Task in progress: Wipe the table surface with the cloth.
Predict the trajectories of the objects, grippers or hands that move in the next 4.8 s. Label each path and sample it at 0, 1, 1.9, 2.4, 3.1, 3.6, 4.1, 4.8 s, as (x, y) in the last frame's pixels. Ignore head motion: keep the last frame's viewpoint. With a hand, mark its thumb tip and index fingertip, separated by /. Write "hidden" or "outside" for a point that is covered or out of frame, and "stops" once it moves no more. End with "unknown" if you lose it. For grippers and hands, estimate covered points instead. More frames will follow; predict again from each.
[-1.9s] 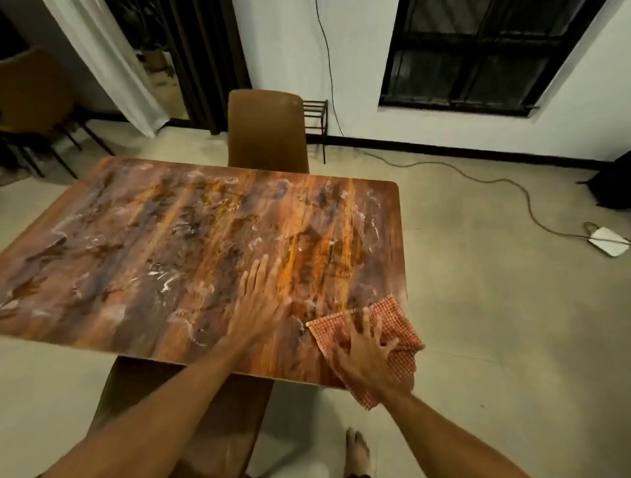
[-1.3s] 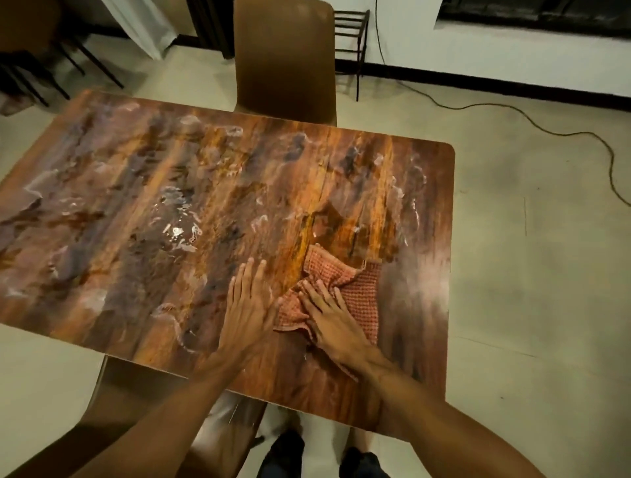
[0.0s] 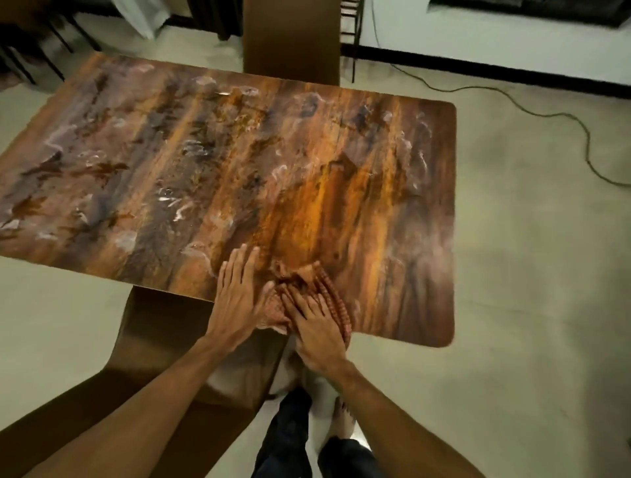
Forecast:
red-orange checkered cloth: (308, 304) (379, 235) (355, 164) (430, 153) (382, 257) (408, 301) (419, 230) (421, 152)
left hand: (270, 283)/(253, 249) (290, 225)/(273, 199) (285, 171)/(267, 153) (369, 184)/(345, 165) (352, 262)/(321, 247) (345, 321)/(312, 302) (370, 258)/(338, 240) (405, 167)/(374, 160)
right hand: (289, 323)/(287, 292) (349, 232)/(357, 213) (335, 160)/(333, 147) (412, 155)/(403, 142) (372, 291)/(348, 269) (391, 320)/(371, 296) (400, 238)/(382, 219) (408, 162)/(387, 153)

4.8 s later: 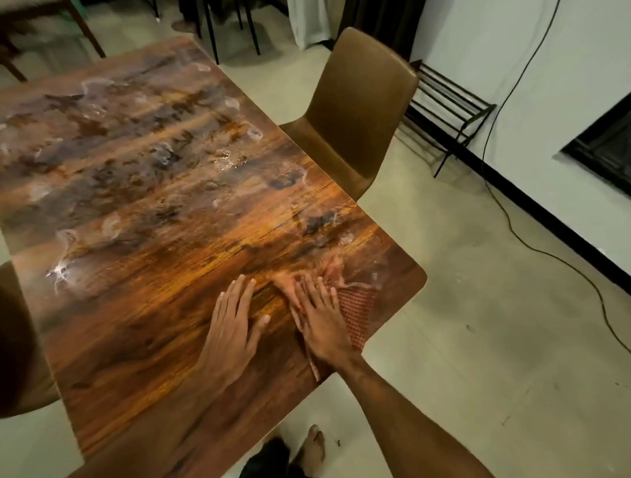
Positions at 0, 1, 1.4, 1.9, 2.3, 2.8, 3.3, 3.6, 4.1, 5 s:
red-orange checkered cloth: (327, 307) (285, 203) (270, 194) (321, 184) (339, 239) (297, 329) (228, 388) (281, 366) (391, 273) (294, 289)
left hand: (266, 314)/(251, 281) (210, 227)/(188, 208) (225, 230)/(197, 218) (272, 225)/(242, 211) (270, 275)/(239, 257) (202, 398)/(165, 377) outside (217, 423)/(177, 405) (335, 306)/(303, 285) (194, 374)/(162, 352)
right hand: (295, 309)/(300, 281) (268, 206)/(265, 187) (253, 198)/(242, 185) (305, 192)/(296, 177) (329, 248)/(319, 233) (271, 355)/(268, 311) (210, 410)/(193, 380) (269, 391)/(246, 367) (378, 282)/(369, 259) (274, 302)/(273, 275)

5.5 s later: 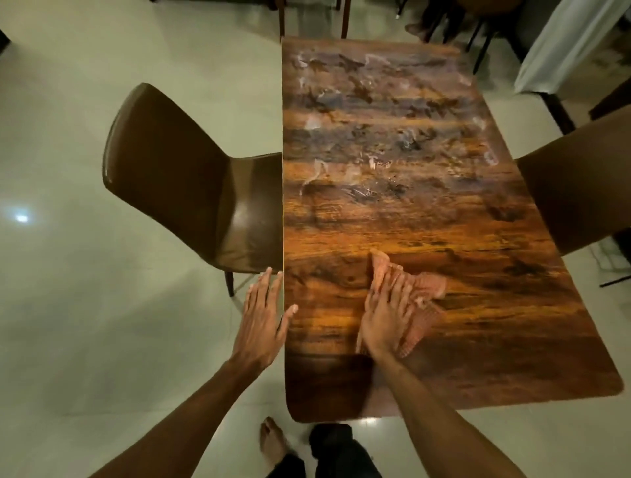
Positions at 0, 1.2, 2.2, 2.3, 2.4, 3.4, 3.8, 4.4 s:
red-orange checkered cloth: (399, 301) (323, 195) (436, 219) (438, 205) (422, 184) (525, 255) (449, 257) (354, 334)
left hand: (293, 304)/(280, 273) (302, 172)/(305, 153) (381, 163)/(389, 149) (393, 161)/(399, 146) (403, 160)/(411, 143) (473, 165)/(487, 148) (429, 200)/(443, 189) (327, 222)/(351, 209)
right hand: (374, 300)/(390, 280) (304, 191)/(313, 176) (429, 202)/(446, 200) (424, 188)/(442, 186) (404, 175)/(420, 165) (522, 234)/(540, 241) (445, 242)/(464, 241) (354, 310)/(380, 322)

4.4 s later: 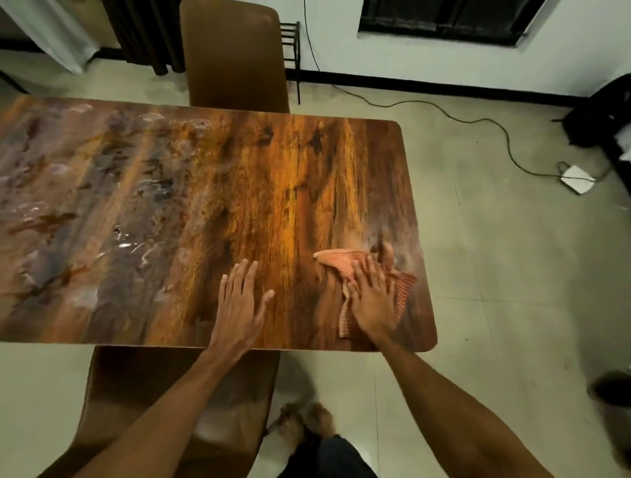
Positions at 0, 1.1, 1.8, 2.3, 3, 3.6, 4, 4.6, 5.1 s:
red-orange checkered cloth: (372, 284) (217, 305) (59, 308) (33, 275) outside outside outside (145, 246) (158, 205)
left hand: (270, 291)/(254, 264) (82, 331)/(74, 295) outside outside outside outside outside (21, 208)/(46, 190) (42, 179)/(56, 160)
right hand: (353, 280)/(361, 260) (188, 309)/(202, 283) (31, 313)/(47, 286) (12, 275)/(25, 250) outside outside outside (130, 235)/(157, 227) (136, 188)/(164, 185)

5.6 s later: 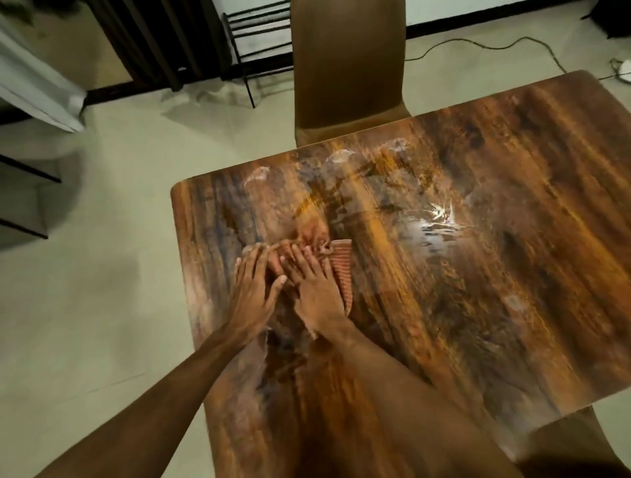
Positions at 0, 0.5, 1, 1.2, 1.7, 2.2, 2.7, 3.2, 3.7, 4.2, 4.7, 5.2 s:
red-orange checkered cloth: (314, 271) (257, 324) (287, 434) (265, 448) (258, 425) (231, 278) (238, 209) (287, 188) (359, 234) (347, 204) (365, 151) (412, 136)
left hand: (282, 274)/(268, 247) (193, 299)/(194, 269) (202, 358)/(215, 315) (206, 395)/(221, 346) (216, 396)/(233, 348) (194, 233)/(209, 211) (187, 183)/(197, 169) (203, 169)/(213, 155) (281, 180)/(291, 161) (315, 159)/(326, 144) (333, 118)/(343, 110) (365, 108)/(377, 94)
right hand: (294, 293)/(287, 258) (236, 325)/(244, 296) (269, 421)/(296, 394) (233, 428)/(267, 399) (237, 413)/(260, 385) (209, 269)/(227, 249) (223, 200)/(242, 186) (269, 179)/(290, 166) (343, 216)/(372, 212) (328, 190)/(353, 178) (353, 142)/(373, 135) (402, 122)/(425, 120)

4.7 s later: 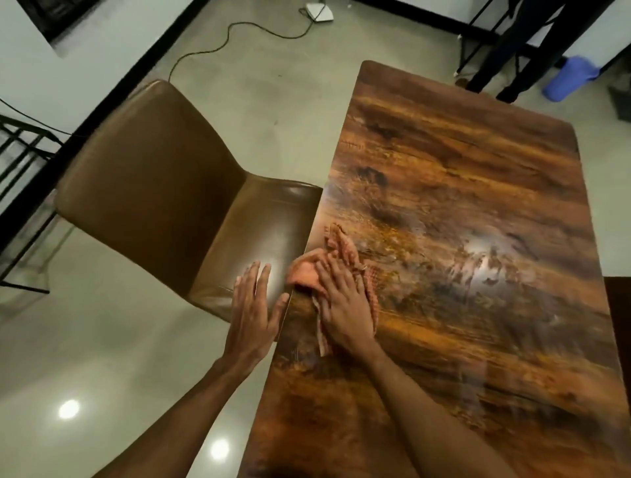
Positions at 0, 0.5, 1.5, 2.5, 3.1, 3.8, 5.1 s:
red-orange checkered cloth: (337, 286) (348, 227) (432, 261) (575, 318) (480, 366) (376, 351) outside
left hand: (285, 294)/(269, 267) (298, 252)/(285, 223) (433, 264)/(416, 233) (531, 301)/(516, 265) (432, 356)/(415, 315) (304, 401)/(287, 353) outside
right hand: (318, 290)/(322, 261) (328, 224)/(339, 203) (413, 260)/(416, 234) (557, 305)/(568, 287) (447, 364)/(462, 334) (347, 355)/(357, 321) outside

